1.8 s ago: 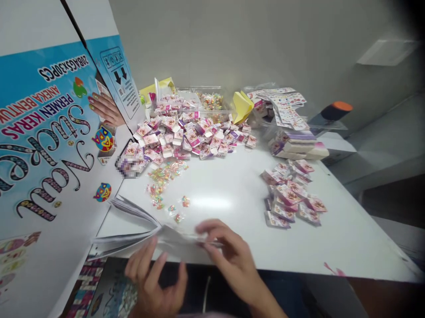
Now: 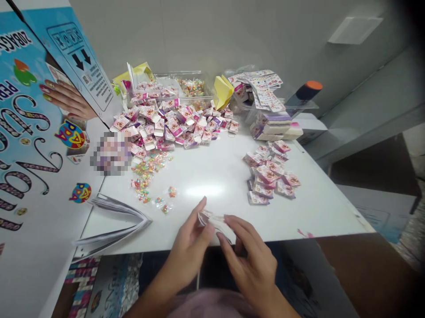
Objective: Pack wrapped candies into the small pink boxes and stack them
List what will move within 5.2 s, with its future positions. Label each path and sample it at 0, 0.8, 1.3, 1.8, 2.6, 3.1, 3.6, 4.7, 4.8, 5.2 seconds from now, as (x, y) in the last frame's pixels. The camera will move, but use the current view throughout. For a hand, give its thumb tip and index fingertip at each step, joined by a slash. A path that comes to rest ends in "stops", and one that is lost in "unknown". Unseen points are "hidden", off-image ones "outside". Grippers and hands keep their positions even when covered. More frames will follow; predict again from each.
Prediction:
printed nail sticker sheet: (216, 223) (209, 228) (210, 232) (212, 236) (203, 192) (183, 190) (199, 183) (238, 208) (236, 216) (246, 217)
clear-wrapped colorful candy: (173, 192) (173, 192) (173, 192) (173, 192) (173, 192) (185, 218) (196, 221) stops
left hand: (212, 225)/(204, 200) (215, 229)/(220, 232) (203, 229)/(208, 235) (203, 237)/(212, 242) (162, 206)/(158, 196) (140, 148)/(146, 137) (147, 148)/(156, 142) (234, 209)/(229, 213) (234, 211)/(227, 211) (229, 220)/(216, 204)
right hand: (224, 236)/(226, 221) (225, 233)/(213, 218) (223, 231)/(213, 224) (219, 230)/(210, 227) (207, 200)/(197, 203) (182, 196)/(177, 199) (194, 183)/(197, 189) (242, 210)/(238, 203) (237, 215)/(233, 208) (252, 210)/(250, 204)

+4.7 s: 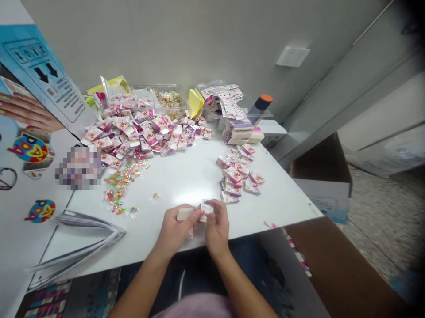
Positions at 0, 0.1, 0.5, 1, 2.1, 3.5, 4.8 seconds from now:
printed nail sticker sheet: (207, 209) (205, 218) (214, 218) (211, 230) hidden hidden hidden
small pink box: (188, 218) (187, 218) (187, 223) (196, 241) (198, 248) (197, 242) (200, 257)
left hand: (201, 211)/(199, 216) (202, 213)/(197, 214) (199, 222)/(189, 208) (216, 255)/(205, 233) (196, 230)/(207, 226) (184, 206)/(210, 215) (186, 215)/(208, 217)
right hand: (208, 211)/(207, 205) (205, 217)/(203, 210) (218, 210)/(218, 205) (209, 231)/(210, 213) (204, 250)/(198, 232) (207, 239)/(201, 230) (207, 251)/(195, 242)

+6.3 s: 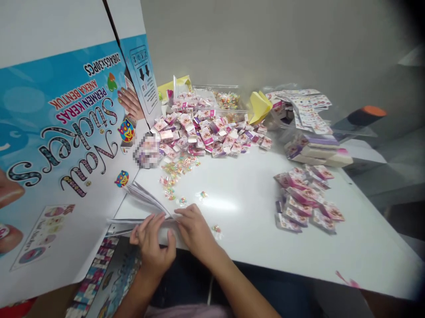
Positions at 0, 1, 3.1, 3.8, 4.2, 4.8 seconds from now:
printed nail sticker sheet: (158, 218) (237, 263) (285, 246) (281, 231) (299, 220) (291, 234)
small pink box: hidden hidden (252, 209) (261, 233) (266, 247) (272, 248)
left hand: (169, 230)/(166, 218) (240, 249)/(240, 270) (234, 204)/(253, 201) unknown
right hand: (179, 221)/(171, 225) (236, 256)/(222, 261) (291, 245)/(277, 234) (298, 230)/(286, 229) (307, 223)/(297, 212) (289, 234)/(284, 219)

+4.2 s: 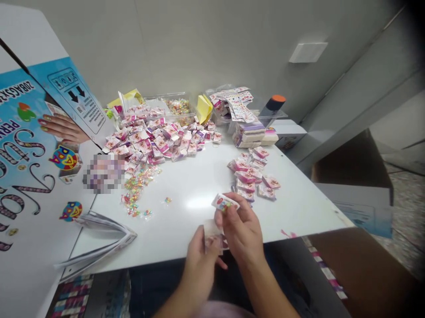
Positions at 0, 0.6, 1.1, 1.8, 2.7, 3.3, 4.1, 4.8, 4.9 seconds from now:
printed nail sticker sheet: (226, 204) (225, 218) (218, 224) (216, 225) hidden hidden hidden hidden hidden
small pink box: (213, 236) (216, 235) (212, 235) (211, 238) (205, 242) (203, 248) (242, 200) (243, 195) (243, 195)
left hand: (222, 237)/(220, 231) (226, 236)/(225, 235) (226, 230)/(223, 222) (220, 237)/(224, 222) (188, 214)/(210, 223) (194, 221)/(209, 229) (199, 223)/(201, 222) (178, 252)/(189, 263) (159, 270)/(172, 272)
right hand: (229, 205)/(226, 197) (224, 218)/(219, 206) (229, 233)/(218, 218) (208, 252)/(210, 247) (208, 240)/(203, 231) (209, 246)/(200, 235) (247, 194)/(250, 194) (186, 208)/(183, 207) (165, 217)/(164, 213)

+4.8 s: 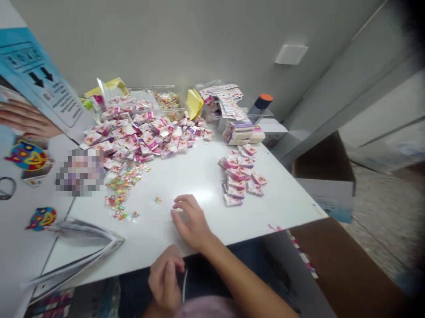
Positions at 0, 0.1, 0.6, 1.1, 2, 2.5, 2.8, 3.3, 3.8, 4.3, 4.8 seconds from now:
printed nail sticker sheet: hidden hidden (109, 249) (160, 258) (168, 248) (152, 200) (163, 218) (219, 253) (225, 230) (212, 235) (210, 236)
small pink box: hidden hidden hidden hidden hidden hidden hidden hidden (197, 217) (200, 252) (196, 249)
left hand: (170, 259)/(182, 268) (149, 282)/(164, 281) (41, 307)/(56, 294) (151, 229)/(165, 229) (167, 236)/(164, 235) (138, 189)/(141, 185) (143, 150)/(139, 151) (147, 149)/(139, 149) (198, 226)/(198, 210) (211, 263)/(209, 249) (210, 245)/(209, 252)
right hand: (177, 210)/(174, 209) (155, 221)/(153, 216) (119, 246)/(119, 247) (168, 258)/(141, 243) (169, 252)/(160, 237) (152, 215)/(148, 205) (156, 247)/(159, 218) (220, 258)/(207, 256) (221, 229)/(222, 221) (211, 238)/(206, 222) (221, 239)/(218, 231)

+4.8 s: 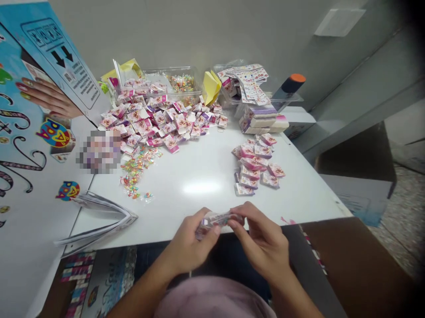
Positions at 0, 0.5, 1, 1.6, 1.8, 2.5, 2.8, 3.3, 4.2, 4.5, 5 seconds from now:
small pink box: (205, 229) (209, 232) (212, 239) (206, 235) (212, 228) (209, 238) (207, 242) (211, 242) (246, 183) stops
printed nail sticker sheet: hidden hidden hidden hidden hidden hidden hidden hidden hidden (105, 237) (125, 230)
left hand: (220, 227)/(218, 233) (217, 227)/(218, 242) (207, 220)/(224, 239) (210, 219)/(223, 229) (213, 220)/(225, 227) (190, 215)/(217, 220) (196, 208)/(219, 223) (218, 233)/(220, 224) (184, 226)/(188, 233) (132, 248)/(133, 239) (128, 241)/(107, 239)
right hand: (232, 223)/(229, 214) (233, 224)/(229, 210) (226, 226)/(221, 208) (215, 238)/(206, 226) (220, 235)/(233, 223) (215, 229)/(211, 225) (217, 242)/(212, 243) (221, 242)/(215, 240) (252, 202)/(250, 199) (147, 232)/(145, 222) (159, 225)/(150, 226)

